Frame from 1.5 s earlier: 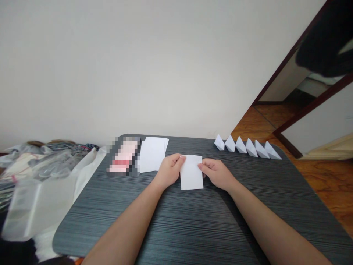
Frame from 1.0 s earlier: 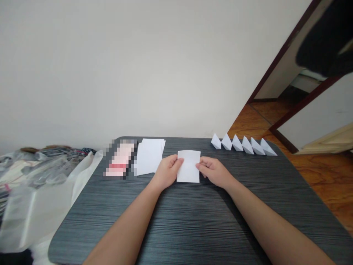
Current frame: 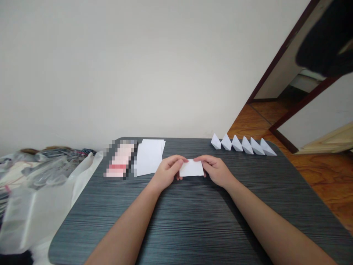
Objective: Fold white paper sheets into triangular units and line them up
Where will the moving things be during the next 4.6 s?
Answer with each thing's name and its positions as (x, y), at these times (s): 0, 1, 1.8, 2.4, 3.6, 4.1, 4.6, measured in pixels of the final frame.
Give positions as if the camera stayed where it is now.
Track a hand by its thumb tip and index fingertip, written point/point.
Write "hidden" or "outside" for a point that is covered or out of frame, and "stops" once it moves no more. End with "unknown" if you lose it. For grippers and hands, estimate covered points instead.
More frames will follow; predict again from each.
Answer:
white paper sheet: (191, 168) (189, 164) (188, 165) (188, 167) (189, 170) (189, 174) (188, 175)
left hand: (182, 162)/(188, 162) (184, 160)/(184, 157) (187, 162)/(184, 154) (187, 164)/(187, 166) (188, 167)/(187, 171) (190, 166)/(191, 170) (191, 167)/(192, 173)
right hand: (201, 162)/(194, 162) (197, 166)/(194, 156) (197, 165)/(194, 155) (195, 168)/(192, 158) (198, 164)/(198, 171) (196, 166)/(196, 173) (195, 168)/(194, 175)

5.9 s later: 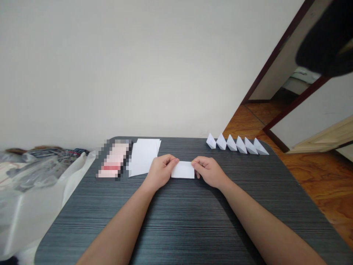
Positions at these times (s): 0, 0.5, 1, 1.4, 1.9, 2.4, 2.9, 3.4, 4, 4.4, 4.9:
left hand: (178, 160)/(177, 166) (178, 160)/(176, 167) (183, 165)/(177, 176) (184, 166)/(177, 178) (183, 165)/(177, 176) (180, 162)/(177, 172) (180, 162)/(182, 168) (180, 162)/(182, 168) (184, 166)/(185, 172) (187, 171)/(188, 170) (184, 167)/(185, 171)
right hand: (193, 164)/(194, 171) (194, 162)/(195, 170) (192, 165)/(190, 167) (191, 166)/(190, 169) (192, 165)/(191, 171) (193, 164)/(192, 171) (193, 164)/(188, 164) (192, 169)/(187, 161) (191, 167)/(189, 171) (190, 167)/(190, 172) (194, 161)/(191, 168)

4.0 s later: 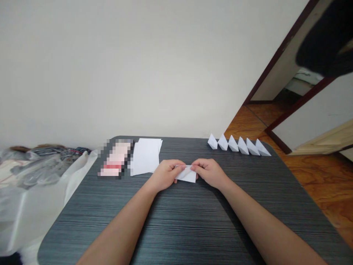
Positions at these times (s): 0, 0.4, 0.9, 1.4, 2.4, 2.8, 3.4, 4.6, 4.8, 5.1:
left hand: (185, 166)/(187, 172) (188, 171)/(189, 171) (185, 167)/(187, 171) (185, 167)/(187, 171) (184, 167)/(187, 172) (185, 167)/(187, 173) (185, 167)/(188, 173) (186, 170)/(187, 166) stops

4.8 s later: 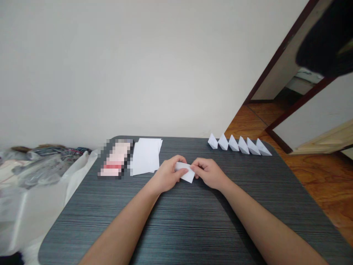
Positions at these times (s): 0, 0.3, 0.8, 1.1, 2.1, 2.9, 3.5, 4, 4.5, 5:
white paper sheet: (186, 172) (186, 170) (186, 168) (187, 169) (185, 165) (185, 168) (187, 164) (187, 166) (186, 167) (185, 169)
left hand: (186, 170)/(186, 165) (186, 169)/(185, 164) (185, 168)/(184, 161) (186, 169)/(185, 162) (183, 165)/(183, 160) (184, 163)/(182, 152) (181, 160)/(185, 160) (186, 167)/(186, 172) (186, 167)/(186, 172) (184, 166)/(186, 169)
right hand: (192, 167)/(193, 172) (193, 166)/(194, 171) (194, 164)/(194, 170) (192, 169)/(194, 174) (194, 164)/(196, 172) (194, 165)/(196, 172) (197, 163)/(193, 165) (194, 165)/(192, 167) (194, 165)/(190, 163) (196, 165)/(189, 165)

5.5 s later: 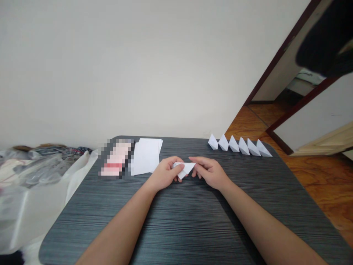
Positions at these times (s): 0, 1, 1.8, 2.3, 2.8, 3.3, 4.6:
left hand: (185, 165)/(186, 168) (185, 165)/(187, 167) (184, 166)/(186, 169) (185, 166)/(186, 169) (185, 167)/(186, 169) (185, 168)/(186, 170) (188, 168)/(189, 174)
right hand: (196, 166)/(189, 160) (195, 164)/(189, 164) (196, 160)/(192, 168) (195, 162)/(192, 170) (195, 162)/(192, 170) (194, 164)/(193, 172) (192, 168)/(192, 174)

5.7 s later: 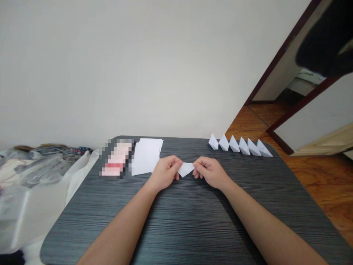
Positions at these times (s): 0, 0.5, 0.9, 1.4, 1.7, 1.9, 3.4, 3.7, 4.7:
left hand: (183, 162)/(182, 169) (183, 164)/(182, 171) (184, 164)/(183, 171) (185, 166)/(184, 173) (183, 163)/(182, 170) (183, 162)/(182, 169) (186, 165)/(188, 169) (189, 167)/(191, 169) (189, 169)/(194, 164)
right hand: (195, 164)/(195, 171) (194, 166)/(193, 171) (195, 166)/(193, 174) (193, 167)/(193, 175) (195, 164)/(194, 172) (195, 163)/(195, 171) (195, 167)/(189, 163) stops

